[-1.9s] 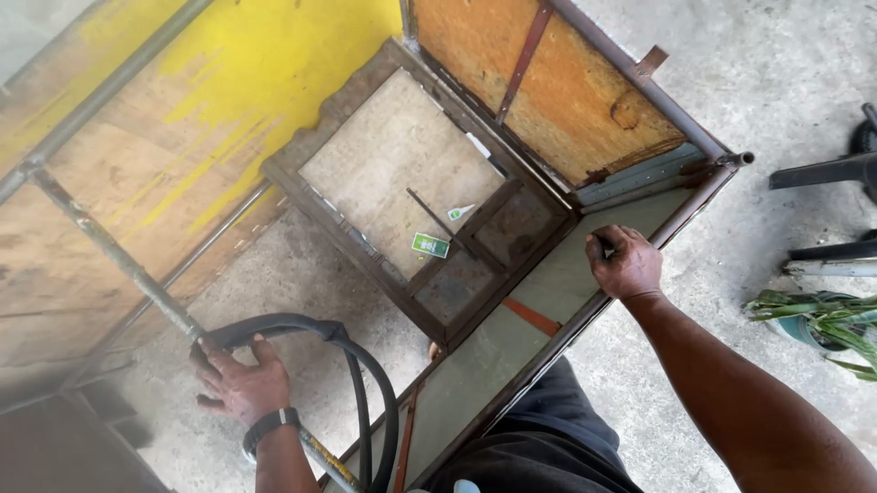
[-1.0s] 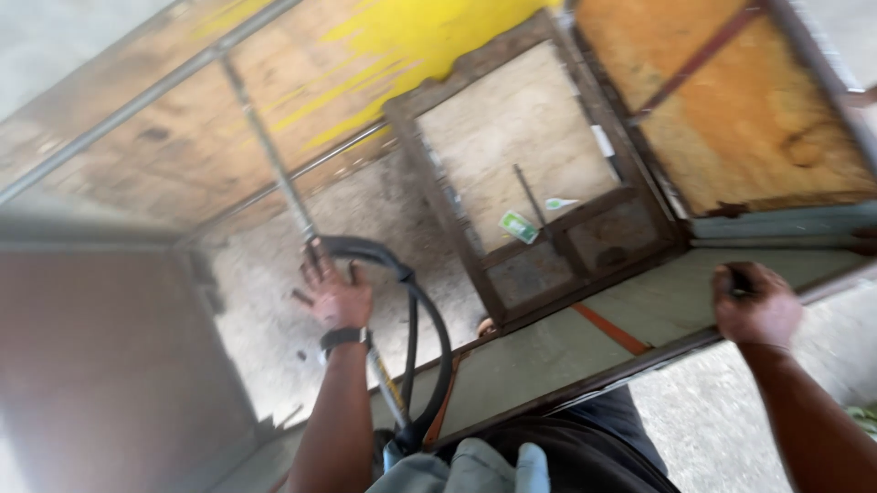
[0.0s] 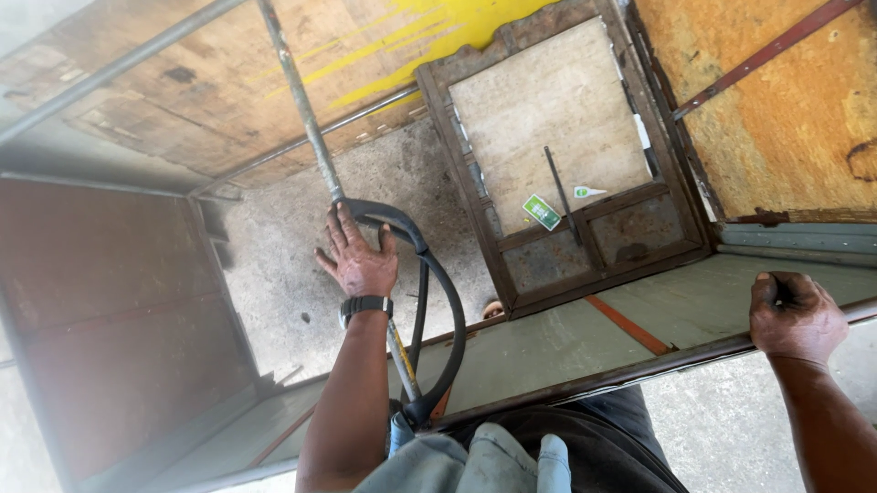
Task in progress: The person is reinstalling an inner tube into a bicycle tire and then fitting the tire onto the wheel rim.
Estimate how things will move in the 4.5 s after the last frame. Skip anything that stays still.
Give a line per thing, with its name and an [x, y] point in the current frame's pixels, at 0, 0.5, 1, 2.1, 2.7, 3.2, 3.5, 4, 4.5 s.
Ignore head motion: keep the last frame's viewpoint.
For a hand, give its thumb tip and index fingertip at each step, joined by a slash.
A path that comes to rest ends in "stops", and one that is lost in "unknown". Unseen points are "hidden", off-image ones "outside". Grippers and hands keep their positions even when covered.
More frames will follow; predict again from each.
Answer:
black rubber inner tube: [423, 255] [423, 255] [423, 255] [423, 255] [419, 246] [386, 234] [364, 208] [466, 279] outside
left hand: [386, 227]/[338, 205] [333, 233]/[328, 223] [340, 204]/[337, 205] [351, 240]/[329, 204] [341, 223]/[338, 198] [316, 227]/[311, 216] [268, 267]/[258, 261] [424, 487]/[443, 445] outside
right hand: [768, 275]/[768, 282] [766, 276]/[765, 281] [768, 278]/[769, 283] [776, 277]/[773, 285] [774, 279]/[775, 284] [772, 277]/[772, 282] [772, 269]/[774, 273] [749, 263]/[753, 263] [728, 419]/[769, 347]

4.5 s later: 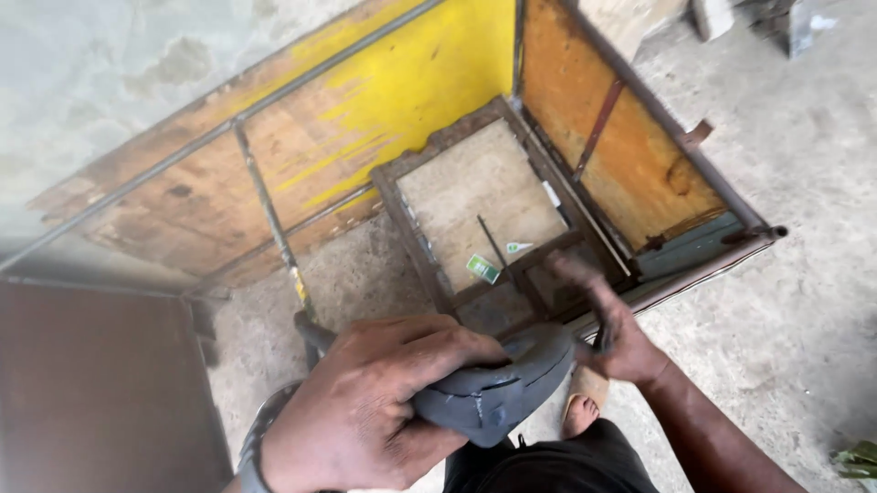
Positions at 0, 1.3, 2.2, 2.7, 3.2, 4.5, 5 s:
black rubber inner tube: [514, 383] [514, 271] hidden hidden [607, 388] hidden hidden
dark gray work glove: [327, 455] [327, 455] [327, 455] [338, 433] [343, 455] [872, 398] [869, 191]
left hand: [487, 407]/[507, 362] [373, 309]/[350, 267] [344, 355]/[338, 356] [338, 372]/[334, 370] [354, 402]/[347, 382] outside [784, 138]/[781, 116]
right hand: [565, 341]/[558, 269] [658, 339]/[619, 279] unknown

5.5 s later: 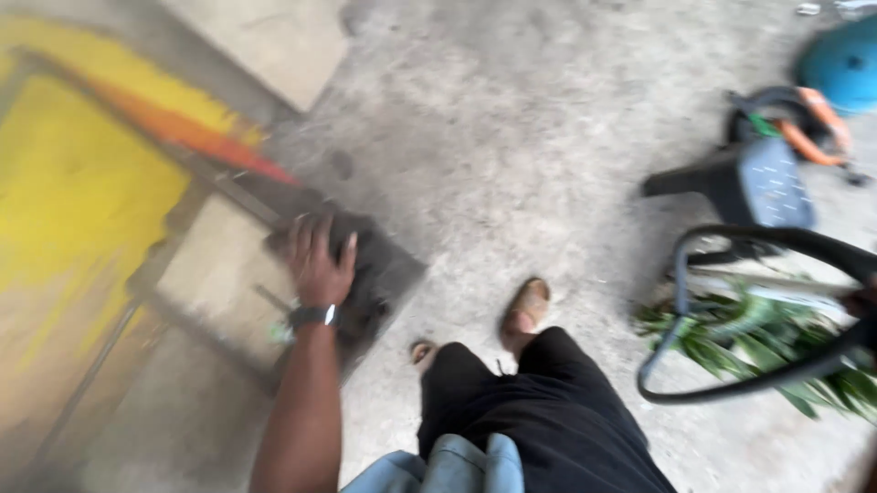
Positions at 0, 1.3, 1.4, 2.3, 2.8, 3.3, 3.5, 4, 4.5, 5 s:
black rubber inner tube: [754, 236] outside outside outside outside outside outside outside outside outside
left hand: [354, 237]/[329, 216] outside outside outside outside outside outside outside outside outside
right hand: [848, 272]/[858, 243] outside outside [830, 128]/[843, 109] outside outside outside outside outside outside

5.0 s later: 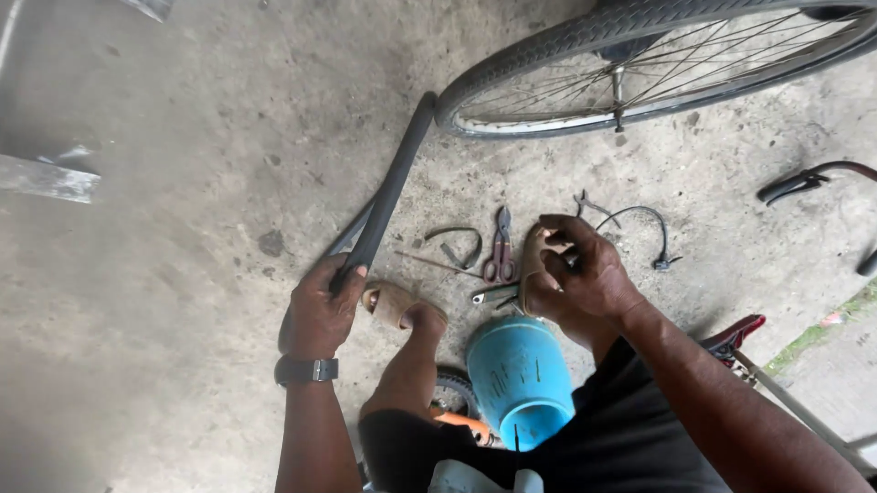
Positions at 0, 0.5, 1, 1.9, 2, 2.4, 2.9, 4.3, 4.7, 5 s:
black rubber inner tube: [386, 199] [374, 202] [423, 325] [434, 321] [432, 320] [439, 367] [459, 392] [470, 376] [467, 383] [469, 374]
left hand: [365, 266]/[353, 260] [350, 250]/[348, 245] [407, 357]/[400, 335] [410, 343]/[406, 332] [409, 344]/[399, 333] [414, 397]/[402, 394] [440, 410]/[432, 405] [441, 406]/[455, 387] [446, 397]/[453, 383] [450, 391]/[455, 379]
right hand: [541, 255]/[541, 223] [473, 212]/[463, 186] [478, 306]/[469, 285] [467, 307]/[440, 298] [470, 305]/[446, 293] [478, 348]/[459, 328] [501, 395]/[470, 355] [490, 363]/[452, 316] [484, 374]/[445, 331] [485, 360]/[445, 317]

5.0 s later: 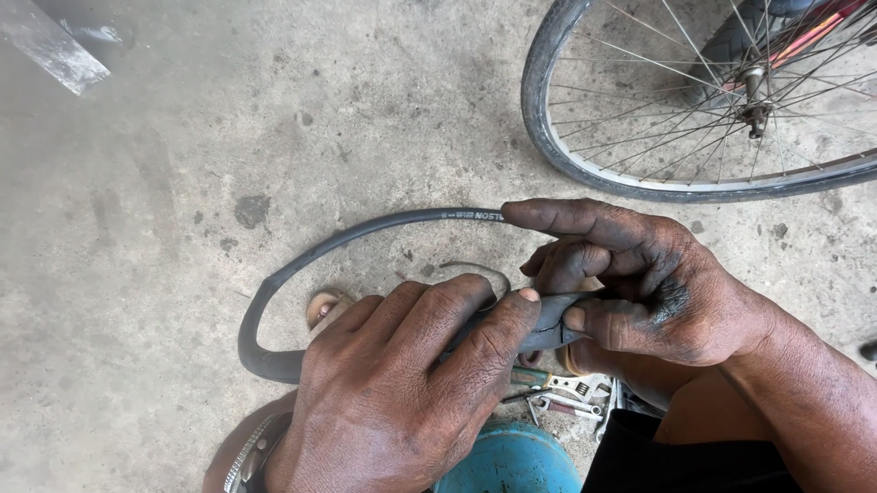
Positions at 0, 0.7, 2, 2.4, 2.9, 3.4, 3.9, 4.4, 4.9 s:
black rubber inner tube: [545, 323] [537, 310] [506, 233] [478, 199] [433, 195] [448, 226] [480, 236] stops
left hand: [505, 331]/[528, 299] [499, 325]/[514, 279] [448, 282]/[417, 218] [414, 213]/[466, 225] [450, 230]/[431, 153] [485, 277]/[469, 213] [515, 293]/[511, 249] [507, 295]/[504, 247] [504, 289]/[508, 245]
right hand: [571, 326]/[517, 214] [573, 339]/[512, 219] [613, 287]/[577, 200] [595, 267]/[569, 179] [531, 297]/[503, 215] [544, 277]/[519, 216] [536, 287]/[515, 213] [538, 277]/[515, 207] [550, 274]/[521, 204]

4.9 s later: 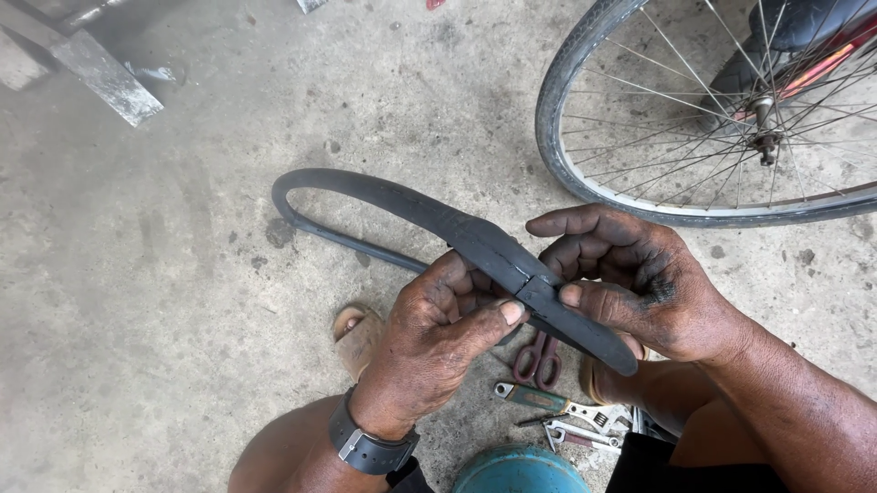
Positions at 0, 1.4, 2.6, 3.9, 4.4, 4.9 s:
black rubber inner tube: [504, 260] [502, 266] [476, 252] [458, 290] [448, 302] [463, 300]
left hand: [519, 309]/[524, 269] [525, 304]/[526, 279] [457, 264]/[477, 240] [457, 328]/[396, 257] [447, 327]/[388, 268] [433, 314]/[383, 254]
right hand: [564, 296]/[536, 231] [540, 301]/[519, 237] [567, 327]/[536, 234] [579, 308]/[555, 242] [572, 329]/[549, 272] [576, 339]/[552, 279]

